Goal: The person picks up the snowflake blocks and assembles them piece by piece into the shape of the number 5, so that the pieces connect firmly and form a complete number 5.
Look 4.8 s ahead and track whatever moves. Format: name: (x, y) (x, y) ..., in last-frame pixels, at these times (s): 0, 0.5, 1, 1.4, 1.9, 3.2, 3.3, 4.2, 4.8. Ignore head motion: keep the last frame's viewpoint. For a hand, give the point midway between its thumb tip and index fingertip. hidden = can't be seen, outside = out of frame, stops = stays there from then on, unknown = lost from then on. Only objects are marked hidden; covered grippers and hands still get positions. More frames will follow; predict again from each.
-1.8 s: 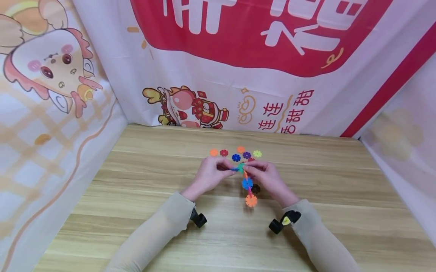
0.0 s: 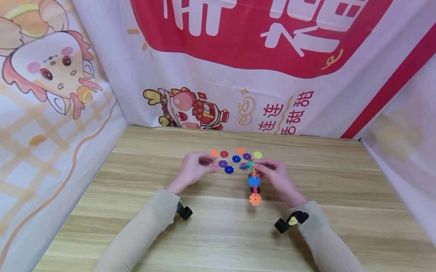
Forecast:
pink snowflake block: (215, 168) (215, 168) (214, 168) (214, 164) (224, 168) (232, 171) stops
left hand: (214, 164) (213, 165) (212, 168) (214, 166) (221, 167) (227, 167) stops
right hand: (249, 163) (250, 164) (250, 164) (250, 164) (249, 164) (244, 162) (244, 162) (240, 169) (239, 170)

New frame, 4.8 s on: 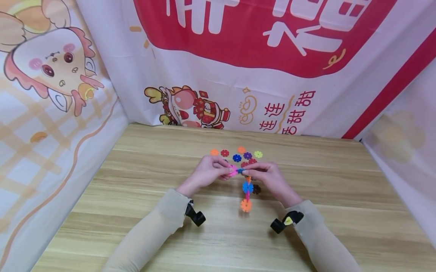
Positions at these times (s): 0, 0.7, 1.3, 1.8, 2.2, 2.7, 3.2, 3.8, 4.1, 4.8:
orange snowflake block: (215, 153) (215, 153) (215, 153) (215, 152) (216, 152) (216, 152) (220, 155) (226, 164) (228, 167) (230, 168)
left hand: (228, 168) (228, 164) (211, 149) (213, 152) (214, 153) (214, 152) (216, 155) (223, 163) (225, 166) (226, 168)

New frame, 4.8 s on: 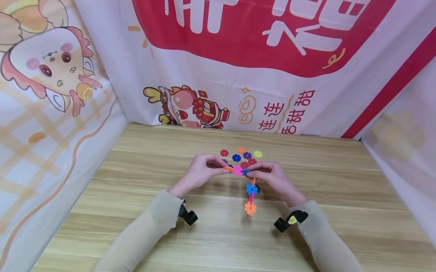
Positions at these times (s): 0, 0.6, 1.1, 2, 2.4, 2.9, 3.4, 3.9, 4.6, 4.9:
multicolored snowflake block assembly: (252, 187) (252, 187) (257, 186) (256, 187) (257, 187) (256, 185) (260, 185) stops
orange snowflake block: (229, 168) (230, 170) (232, 172) (233, 172) (233, 172) (232, 170) (237, 170) stops
left hand: (225, 168) (226, 170) (228, 172) (228, 173) (230, 173) (230, 170) (222, 163) stops

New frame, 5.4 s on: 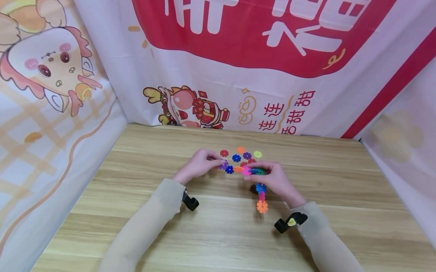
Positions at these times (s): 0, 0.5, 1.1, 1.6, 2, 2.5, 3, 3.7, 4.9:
multicolored snowflake block assembly: (261, 186) (261, 186) (261, 187) (259, 189) (260, 191) (259, 190) (259, 190) (250, 168) (220, 160)
pink snowflake block: (247, 171) (247, 171) (246, 171) (247, 172) (246, 172) (246, 172) (246, 173) (237, 164) (212, 167)
orange snowflake block: (238, 169) (239, 169) (238, 171) (239, 173) (240, 172) (240, 171) (239, 173) (229, 167) (208, 175)
purple snowflake block: (224, 165) (228, 169) (229, 171) (231, 172) (232, 173) (233, 173) (231, 175) (222, 169) (205, 182)
left hand: (222, 162) (223, 165) (225, 167) (227, 167) (228, 168) (229, 168) (229, 171) (219, 167) (201, 182)
right hand: (243, 171) (243, 170) (242, 170) (240, 170) (239, 171) (239, 171) (238, 169) (246, 172) (230, 156)

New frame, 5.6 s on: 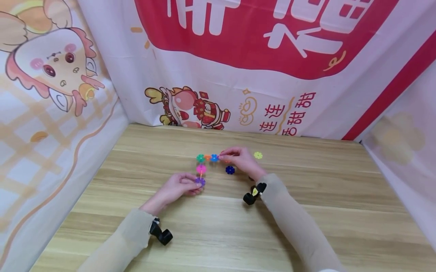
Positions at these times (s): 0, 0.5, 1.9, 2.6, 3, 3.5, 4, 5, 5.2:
dark blue snowflake block: (230, 170) (230, 170) (230, 170) (227, 175) (214, 180) (208, 183) (206, 181) stops
right hand: (217, 155) (215, 158) (226, 170) (226, 173) (214, 179) (208, 181) (206, 179) stops

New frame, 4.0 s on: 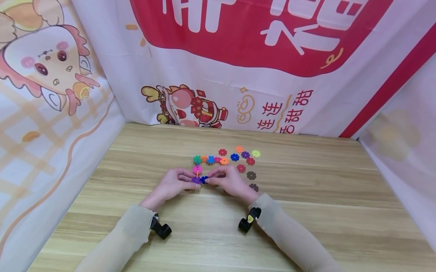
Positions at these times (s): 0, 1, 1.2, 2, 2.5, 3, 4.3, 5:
brown snowflake block: (251, 175) (251, 175) (251, 175) (251, 175) (251, 175) (250, 175) (248, 174) (234, 176)
right hand: (203, 178) (203, 178) (203, 177) (242, 162) (249, 172) (247, 175) (245, 172) (232, 174)

